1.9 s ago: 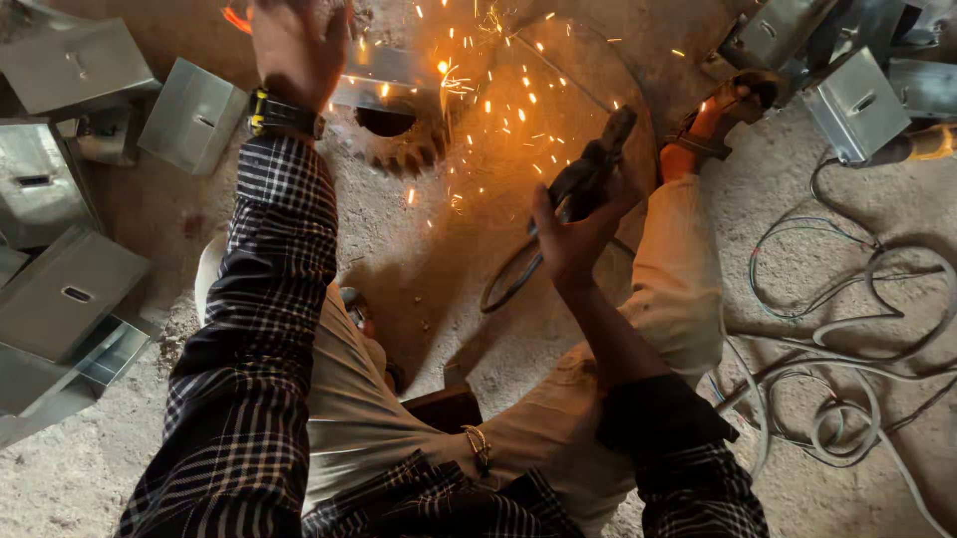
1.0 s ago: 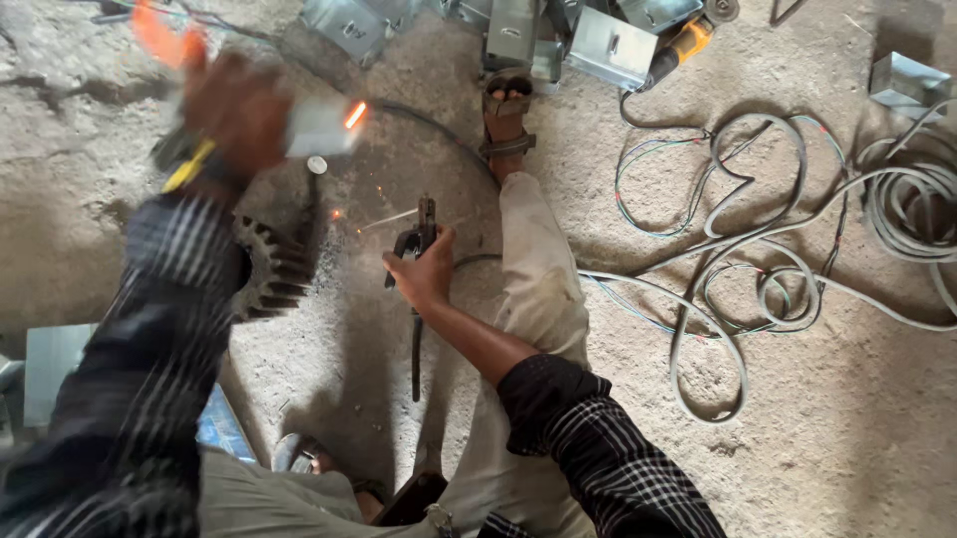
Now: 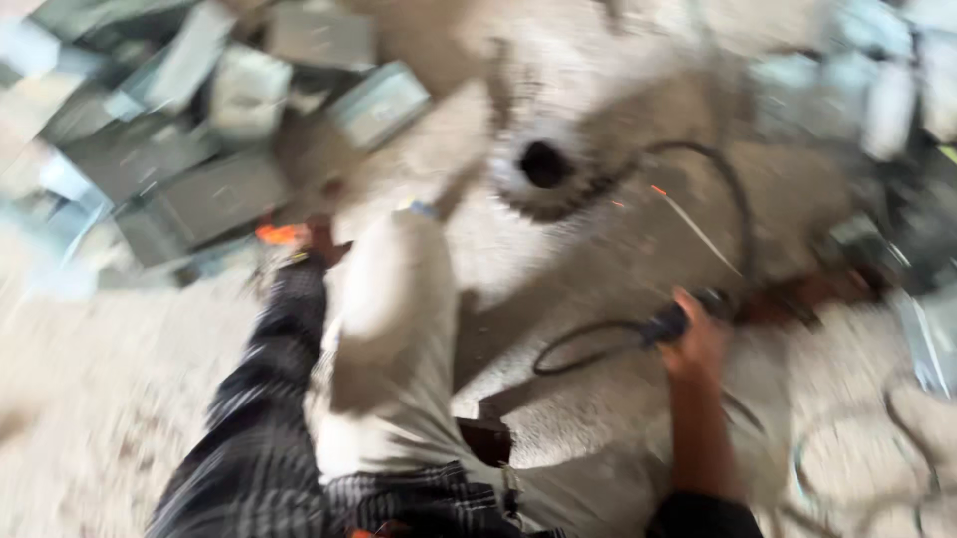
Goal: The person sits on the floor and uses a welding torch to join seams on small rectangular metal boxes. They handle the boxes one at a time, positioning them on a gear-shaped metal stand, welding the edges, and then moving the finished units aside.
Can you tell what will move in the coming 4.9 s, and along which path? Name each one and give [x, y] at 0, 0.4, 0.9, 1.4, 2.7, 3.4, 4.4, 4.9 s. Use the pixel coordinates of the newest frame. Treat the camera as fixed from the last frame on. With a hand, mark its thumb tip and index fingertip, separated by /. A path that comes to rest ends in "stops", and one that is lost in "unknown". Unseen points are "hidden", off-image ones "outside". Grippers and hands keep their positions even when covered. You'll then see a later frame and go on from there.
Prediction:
black welding electrode holder with rod: [688, 314] [670, 308] [677, 330] [647, 328] [647, 284] [639, 278] stops
small galvanized metal box: [380, 105] [380, 105] [380, 154] [437, 120] [553, 128] stops
left hand: [340, 246]/[321, 229] [365, 225]/[343, 200] [396, 200]/[381, 188] [448, 89]/[452, 102] [422, 61]/[403, 57] [414, 52]/[396, 48] stops
right hand: [651, 328]/[676, 300] [671, 286]/[673, 295] [668, 313]/[674, 315] [634, 307]/[680, 307] [602, 286]/[663, 268] [594, 283]/[653, 262] [590, 288]/[655, 263] [590, 289]/[659, 264]

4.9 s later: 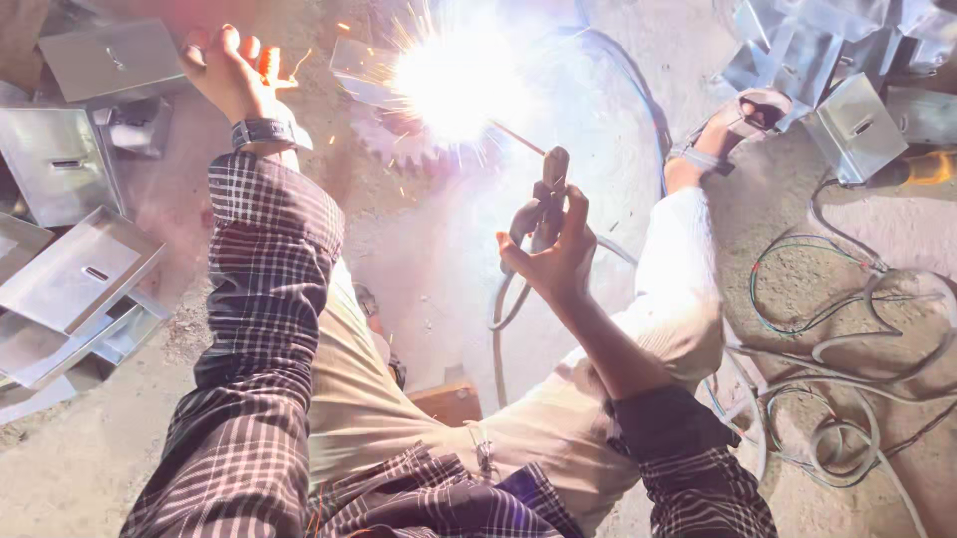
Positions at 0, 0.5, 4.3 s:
left hand: [227, 30]/[200, 32] [336, 46]/[302, 54] outside

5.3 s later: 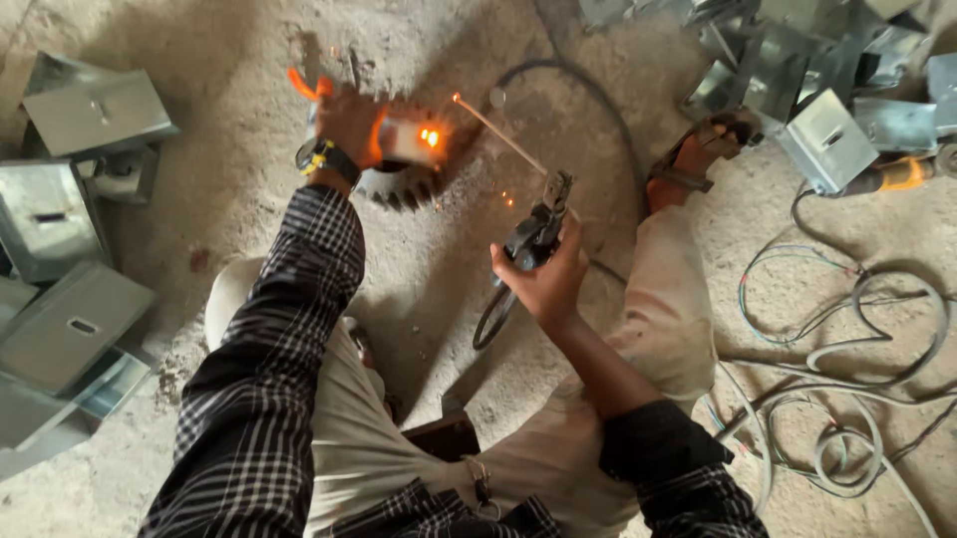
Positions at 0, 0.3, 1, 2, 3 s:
small galvanized metal box: [392, 138] [379, 140] [376, 114] stops
left hand: [383, 147]/[381, 119] [387, 164]/[391, 161] [379, 119]/[379, 105] [270, 43]/[263, 44] [375, 96]/[353, 97]
right hand: [492, 247]/[546, 208] [496, 238]/[546, 205] [498, 241]/[545, 207] [488, 270]/[529, 223] [495, 258]/[543, 215]

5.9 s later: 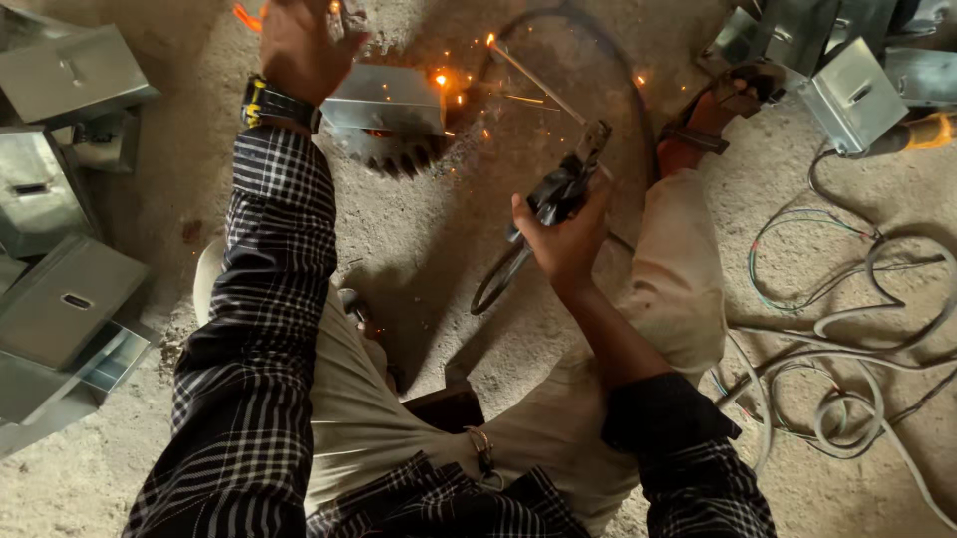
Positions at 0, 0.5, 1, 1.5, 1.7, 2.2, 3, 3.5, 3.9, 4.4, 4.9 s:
black welding electrode holder with rod: [565, 182] [572, 200] [572, 193] [559, 183] [559, 182] [556, 163] [561, 149] [571, 164] [576, 163] [565, 170] [574, 187]
small galvanized metal box: [384, 102] [409, 99] hidden hidden hidden hidden hidden hidden hidden hidden hidden
slotted galvanized metal box: [66, 299] [66, 299] [66, 299] [66, 299] [66, 299] [66, 299] [297, 162] [300, 151] stops
slotted galvanized metal box: [27, 386] [27, 386] [27, 386] [27, 386] [27, 386] [27, 386] [27, 386] [94, 363] [113, 364] [228, 317] [193, 191]
small galvanized metal box: hidden hidden hidden hidden hidden hidden hidden hidden hidden [139, 336] [109, 338]
left hand: [363, 35]/outside [395, 113]/[391, 85] outside [209, 245]/[204, 233] [275, 320]/[255, 308] [224, 312]/[200, 284] [250, 217]/[233, 199] [116, 328]/[91, 301] [147, 333]/[121, 329] [237, 251]/[225, 246] [172, 276]/[161, 297]
right hand: [516, 199]/[579, 163] [540, 189]/[584, 194] [533, 187]/[578, 191] [534, 177]/[561, 171] [541, 171]/[566, 147] [536, 152]/[567, 110] [541, 138]/[580, 113] [553, 159]/[588, 126] [560, 151]/[598, 119] [553, 157]/[586, 127] [556, 175]/[589, 156]

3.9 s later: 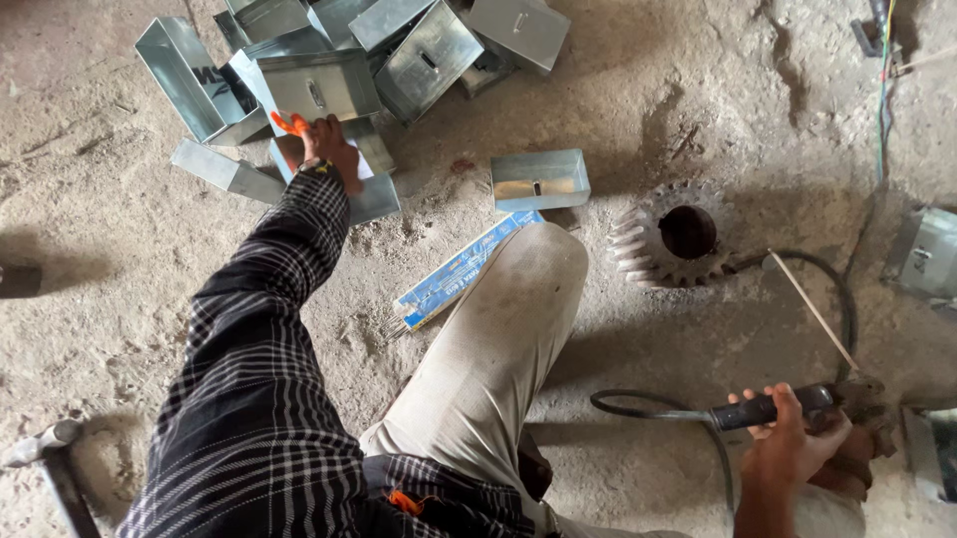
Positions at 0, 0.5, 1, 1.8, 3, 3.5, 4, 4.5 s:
black welding electrode holder with rod: [778, 407] [765, 402] [761, 420] [800, 453] [805, 420] [800, 413] [783, 406] [791, 411]
slotted galvanized metal box: [341, 172] [426, 226] [592, 173] stops
small galvanized metal box: hidden [352, 168] [343, 151] [529, 100] [832, 251] stops
left hand: [357, 171]/[347, 152] [462, 190]/[458, 179] [411, 159]/[385, 161] [522, 106]/[511, 122] [661, 66]/[647, 51] [640, 60]/[633, 48] [645, 70]/[642, 54] [659, 73]/[647, 49]
right hand: [781, 388]/[828, 397] [772, 386]/[814, 393] [763, 400]/[795, 414] [780, 437]/[826, 448] [749, 395]/[826, 410] [738, 389]/[824, 406] [724, 384]/[801, 396] [734, 391]/[815, 402]

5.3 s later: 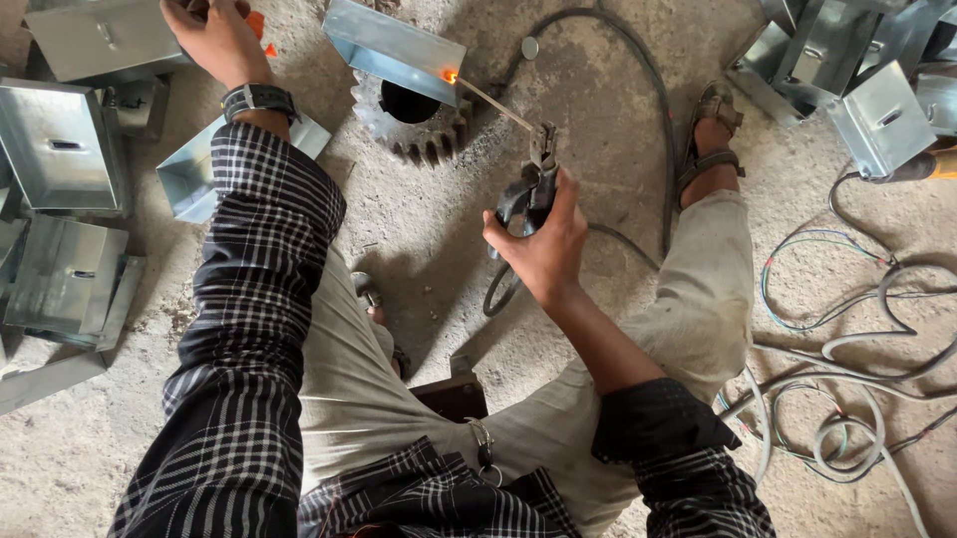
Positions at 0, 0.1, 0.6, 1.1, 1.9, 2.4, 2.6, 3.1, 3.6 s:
small galvanized metal box: [393, 51] [393, 51] [393, 51] [379, 53] [380, 78] stops
left hand: outside outside outside [345, 29]/[331, 31] [402, 58]/[408, 54] unknown

